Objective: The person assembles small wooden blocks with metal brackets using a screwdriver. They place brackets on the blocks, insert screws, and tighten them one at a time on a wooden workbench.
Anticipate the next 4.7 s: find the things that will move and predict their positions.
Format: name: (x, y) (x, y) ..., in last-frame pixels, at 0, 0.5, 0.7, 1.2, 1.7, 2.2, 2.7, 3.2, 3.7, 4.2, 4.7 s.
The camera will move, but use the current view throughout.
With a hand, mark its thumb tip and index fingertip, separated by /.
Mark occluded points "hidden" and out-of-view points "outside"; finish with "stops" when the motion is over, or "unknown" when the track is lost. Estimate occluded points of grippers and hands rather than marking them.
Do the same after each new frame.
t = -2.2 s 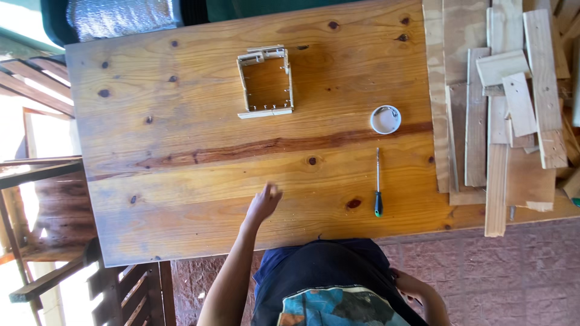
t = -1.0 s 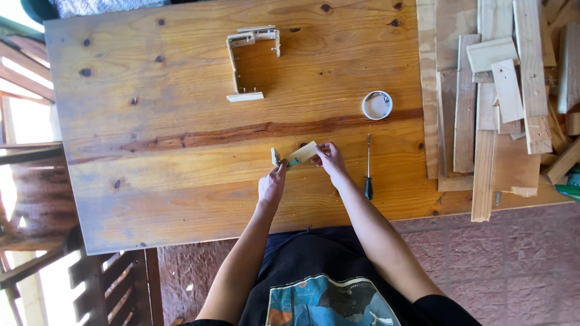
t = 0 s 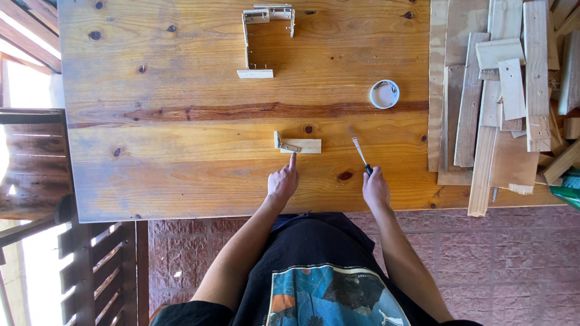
green and black screwdriver: (365, 163) (330, 159) (327, 159) (320, 159) (317, 160) (316, 159) (316, 158) (301, 153) (292, 150) (294, 151) (284, 151)
left hand: (295, 172)/(295, 152) (297, 172)/(290, 148) (300, 173)/(294, 151) (290, 164)/(293, 148) (290, 159)/(292, 149) (289, 157)/(291, 152) (290, 155)/(292, 154) (286, 166)/(292, 148) (288, 165)/(293, 148) (295, 161)/(294, 150) (293, 161)/(293, 148)
right hand: (366, 172)/(373, 169) (340, 165)/(340, 157) (333, 165)/(333, 156) (332, 164)/(325, 159) (329, 164)/(322, 161) (327, 163)/(322, 159) (327, 161)/(322, 158) (313, 158)/(311, 160) (294, 141)/(310, 136) (302, 152)/(306, 148) (285, 152)/(290, 134)

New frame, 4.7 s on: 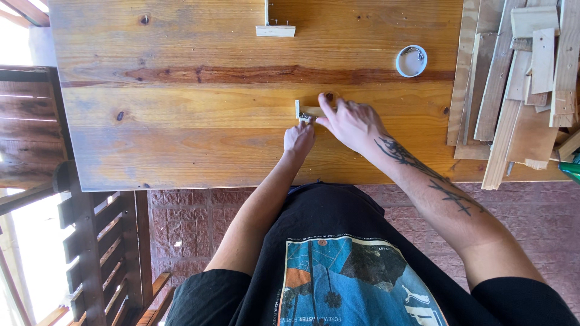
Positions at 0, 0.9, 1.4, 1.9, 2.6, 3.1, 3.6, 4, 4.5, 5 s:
green and black screwdriver: (317, 117) (326, 108) (349, 130) (385, 123) (386, 91) (339, 109) (334, 114) (334, 118) (345, 116) (342, 120)
long flat wooden block: (314, 112) (314, 112) (314, 112) (314, 112) (323, 120) (320, 128) (319, 128) (323, 133) stops
small square wooden block: (297, 109) (297, 109) (297, 109) (297, 109) (305, 101) (313, 100) (311, 101) (316, 104) stops
right hand: (318, 117)/(323, 99) (317, 111)/(320, 93) (312, 122)/(316, 122) (367, 99)/(366, 98) (374, 93)/(387, 82) (336, 111)/(347, 103) (334, 115)/(345, 108) (333, 118)/(345, 111) (346, 117)/(358, 110) (341, 120)/(354, 113)

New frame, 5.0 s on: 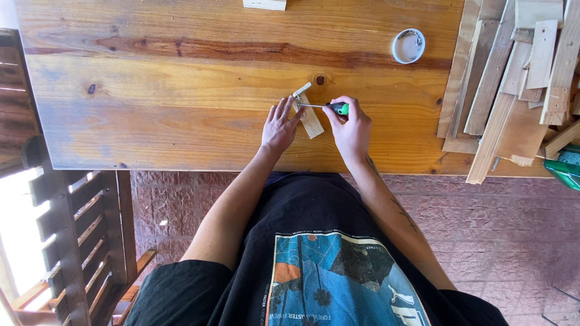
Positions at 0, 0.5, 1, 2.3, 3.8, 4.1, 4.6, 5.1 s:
green and black screwdriver: (325, 107) (315, 107) (305, 107) (307, 109) (334, 123) (334, 127) (333, 130) (415, 63)
left hand: (295, 124)/(305, 109) (294, 126)/(304, 109) (294, 125)/(306, 109) (293, 125)/(305, 108) (300, 135)/(302, 113) stops
right hand: (325, 107)/(339, 100) (311, 105)/(332, 107) (305, 110)/(313, 102) (304, 114)/(301, 99) (294, 101)/(304, 105) (294, 99)/(304, 105) (298, 104)/(302, 104) (407, 58)/(408, 57)

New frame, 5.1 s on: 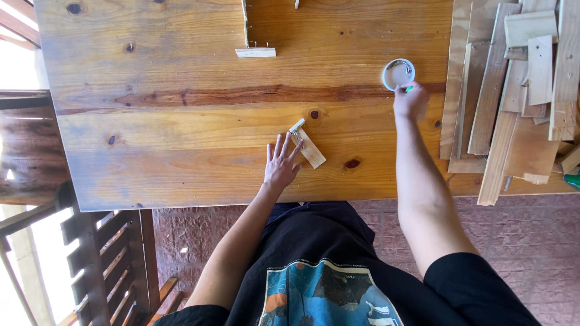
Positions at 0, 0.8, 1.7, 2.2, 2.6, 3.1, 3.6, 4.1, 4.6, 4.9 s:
green and black screwdriver: (409, 91) (353, 172) (391, 153) (341, 141) (318, 145) (313, 133) (316, 135) (311, 138) (306, 142) (306, 142)
long flat wooden block: (309, 149) (310, 147) (398, 113) stops
small square wooden block: (296, 126) (296, 123) (282, 140) (290, 135) (294, 133) (293, 125) stops
left hand: (302, 165)/(304, 139) (297, 126)/(296, 119) (287, 145)/(276, 131) (292, 142)/(280, 128) (295, 144)/(295, 128) (294, 137)/(293, 130) stops
right hand: (401, 87)/(401, 87) (314, 159)/(322, 147) (404, 115)/(409, 122) (343, 132)/(350, 126) (313, 145)/(322, 138) (305, 134)/(316, 127) (309, 135)/(319, 130) (310, 140)/(322, 134) (306, 144)/(326, 151) (307, 145)/(326, 142)

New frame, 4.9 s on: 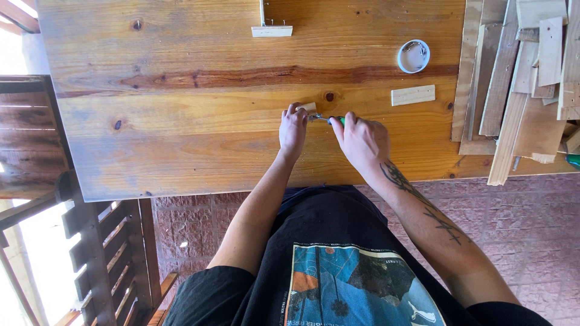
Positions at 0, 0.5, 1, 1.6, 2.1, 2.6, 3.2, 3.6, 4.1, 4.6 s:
green and black screwdriver: (331, 120) (332, 118) (333, 120) (332, 117) (333, 122) (335, 124) (325, 127) (325, 127) (319, 118) (322, 117)
right hand: (332, 122)/(350, 120) (333, 119)/(347, 110) (335, 127)/(338, 124) (339, 123)/(333, 122) (338, 126)/(342, 121) (336, 131)/(338, 120) (324, 132)/(328, 123) (323, 132)/(330, 122) (322, 129)/(325, 127) (329, 127)/(329, 121)

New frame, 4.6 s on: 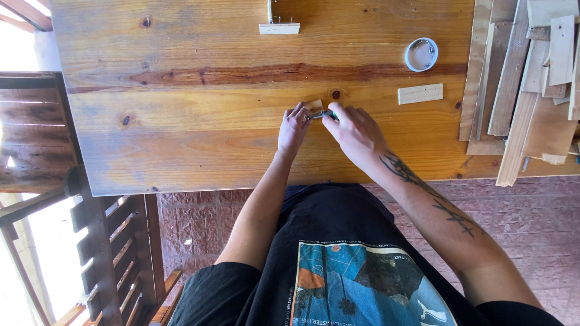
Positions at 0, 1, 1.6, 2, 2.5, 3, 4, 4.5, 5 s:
green and black screwdriver: (326, 113) (323, 117) (324, 118) (339, 107) (360, 141) (351, 147) (419, 121) (364, 136) (330, 127)
metal angle bracket: (315, 116) (315, 115) (312, 116) (317, 115) (318, 115) (314, 114) (314, 114) (317, 116) (280, 122)
left hand: (313, 121)/(309, 116) (312, 121)/(309, 116) (312, 121)/(311, 115) (310, 122)/(309, 115) (309, 121)/(306, 118) (298, 144)/(296, 141) (400, 56)/(400, 52) (296, 108)/(302, 99) (282, 129)/(282, 129)
right hand: (333, 123)/(333, 117) (319, 130)/(323, 119) (324, 130)/(319, 123) (334, 112)/(338, 95) (321, 135)/(324, 130) (313, 143)/(317, 138) (411, 111)/(411, 112) (325, 118)/(333, 106) (294, 117)/(293, 117)

